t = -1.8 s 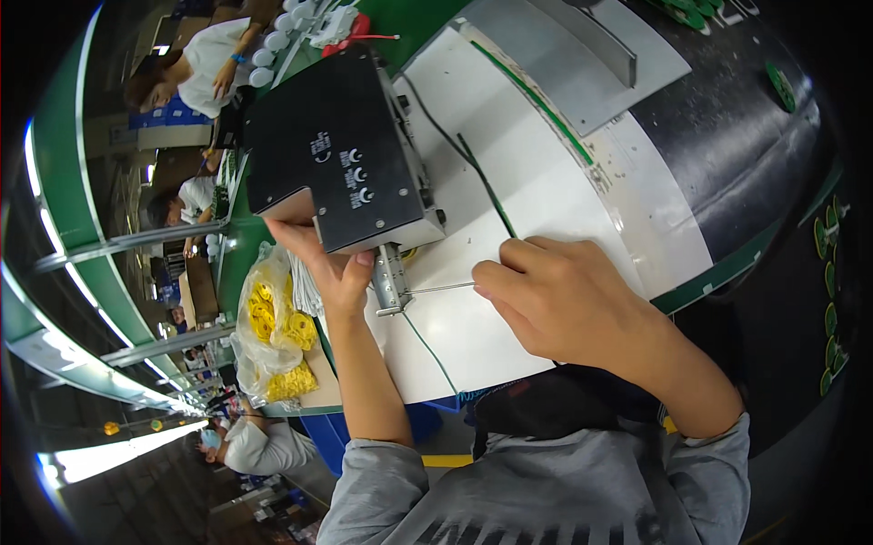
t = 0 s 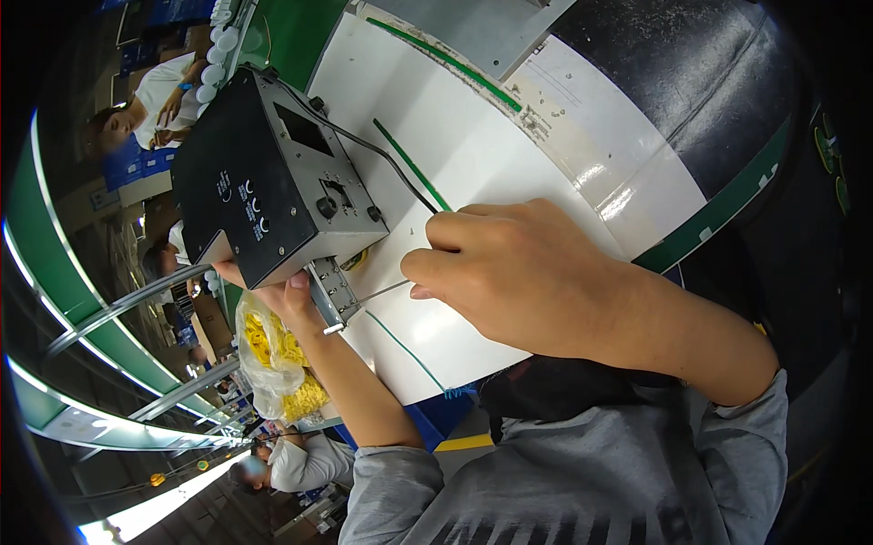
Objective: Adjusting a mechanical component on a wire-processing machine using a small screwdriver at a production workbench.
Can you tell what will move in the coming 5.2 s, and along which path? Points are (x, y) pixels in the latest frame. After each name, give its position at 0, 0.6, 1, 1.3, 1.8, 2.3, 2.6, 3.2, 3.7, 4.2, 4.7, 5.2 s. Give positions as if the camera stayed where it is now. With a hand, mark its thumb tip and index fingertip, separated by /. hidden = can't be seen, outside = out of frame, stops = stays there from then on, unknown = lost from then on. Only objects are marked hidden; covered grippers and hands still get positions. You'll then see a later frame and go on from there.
black and silver machine: (273, 177) (223, 205) (148, 279) (144, 333) (164, 345) (165, 337) (171, 339) (182, 333) (184, 265) (228, 189) (235, 186) (241, 184)
small black-handled screwdriver: (404, 283) (409, 323) (303, 391) (291, 381) (291, 372) (306, 351) (308, 344) (317, 333) (320, 313) (378, 294) stops
left hand: (302, 265)/(207, 236) (276, 310)/(181, 264) (223, 338)/(132, 309) (209, 361)/(133, 333) (215, 360)/(148, 338) (216, 352)/(151, 331) (217, 350)/(154, 332) (224, 343)/(160, 331) (241, 303)/(161, 277) (271, 282)/(186, 253) (276, 283)/(186, 251) (282, 282)/(192, 251)
right hand: (449, 283)/(433, 270) (418, 345)/(430, 319) (315, 402)/(306, 392) (302, 394)/(291, 381) (301, 376)/(284, 372) (314, 358)/(302, 349) (317, 353)/(305, 341) (324, 335)/(315, 328) (331, 319)/(311, 309) (407, 297)/(413, 284) (419, 304)/(419, 296) (401, 303)/(425, 299)

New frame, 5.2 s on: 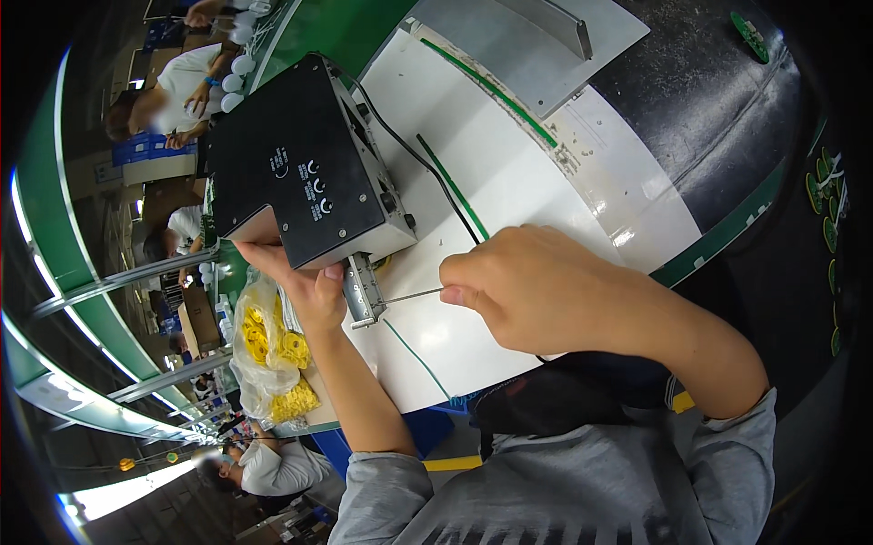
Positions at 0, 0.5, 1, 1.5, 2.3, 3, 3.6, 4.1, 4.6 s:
small black-handled screwdriver: (436, 290) (428, 298) (457, 266) (426, 257) (423, 260) (427, 252) (435, 249) (427, 250) (434, 264)
right hand: (462, 296)/(480, 295) (448, 298)/(482, 316) (481, 285)/(500, 284) (473, 275)/(455, 261) (453, 272)/(458, 267) (453, 260)/(470, 253) (467, 253)/(465, 251) (449, 256)/(475, 256) (465, 271)/(462, 262)

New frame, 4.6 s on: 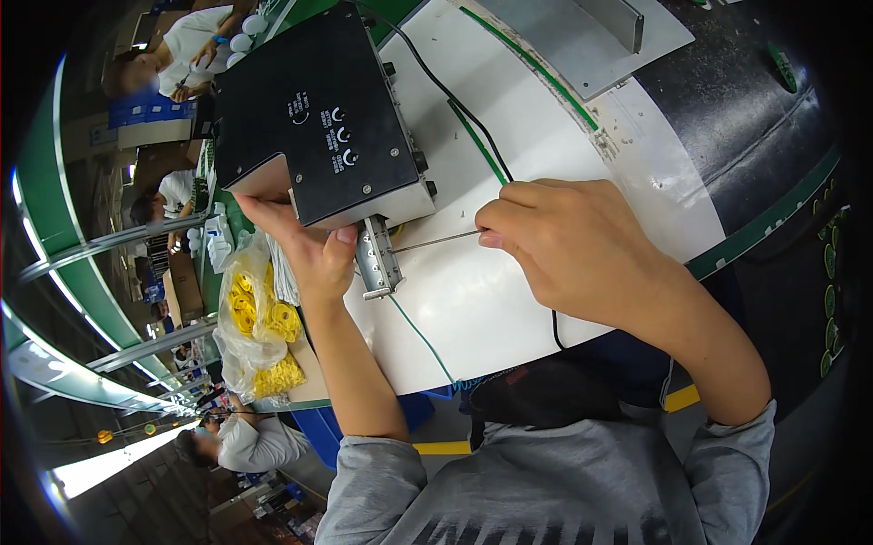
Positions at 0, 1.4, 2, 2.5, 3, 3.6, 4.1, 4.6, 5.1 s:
black and silver machine: (322, 119) (322, 122) (315, 125) (310, 126) stops
small black-handled screwdriver: (473, 232) (476, 233) (467, 234) (456, 235) (463, 251) (461, 254) stops
left hand: (357, 222)/(240, 174) (359, 227)/(233, 176) (348, 221)/(233, 180) (346, 221)/(227, 181) (346, 221)/(226, 185) (348, 222)/(236, 176) (348, 224)/(240, 175) (349, 222)/(230, 182) (348, 224)/(237, 176)
right hand: (506, 242)/(503, 233) (492, 249)/(503, 234) (485, 244)/(501, 232) (477, 240)/(505, 243) (486, 256)/(503, 244) (480, 262)/(497, 255) stops

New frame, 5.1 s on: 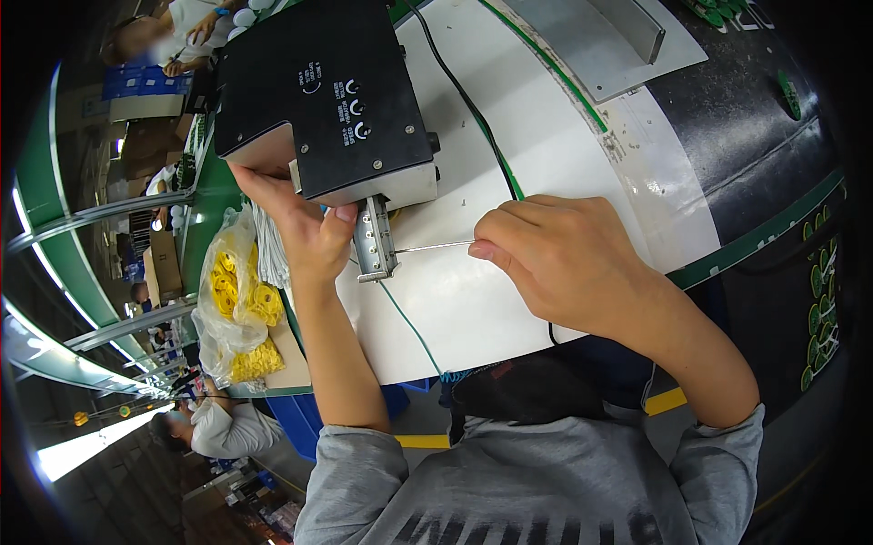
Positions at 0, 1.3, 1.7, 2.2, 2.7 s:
black and silver machine: (325, 101) (322, 105) (320, 106) (322, 104) (303, 107)
left hand: (359, 199)/(240, 142) (349, 199)/(233, 150) (354, 197)/(226, 152) (351, 199)/(226, 153) (334, 204)/(214, 149)
right hand: (487, 251)/(505, 245) (504, 247)/(513, 241) (497, 247)/(515, 232) (487, 248)/(508, 241) (471, 248)/(482, 236)

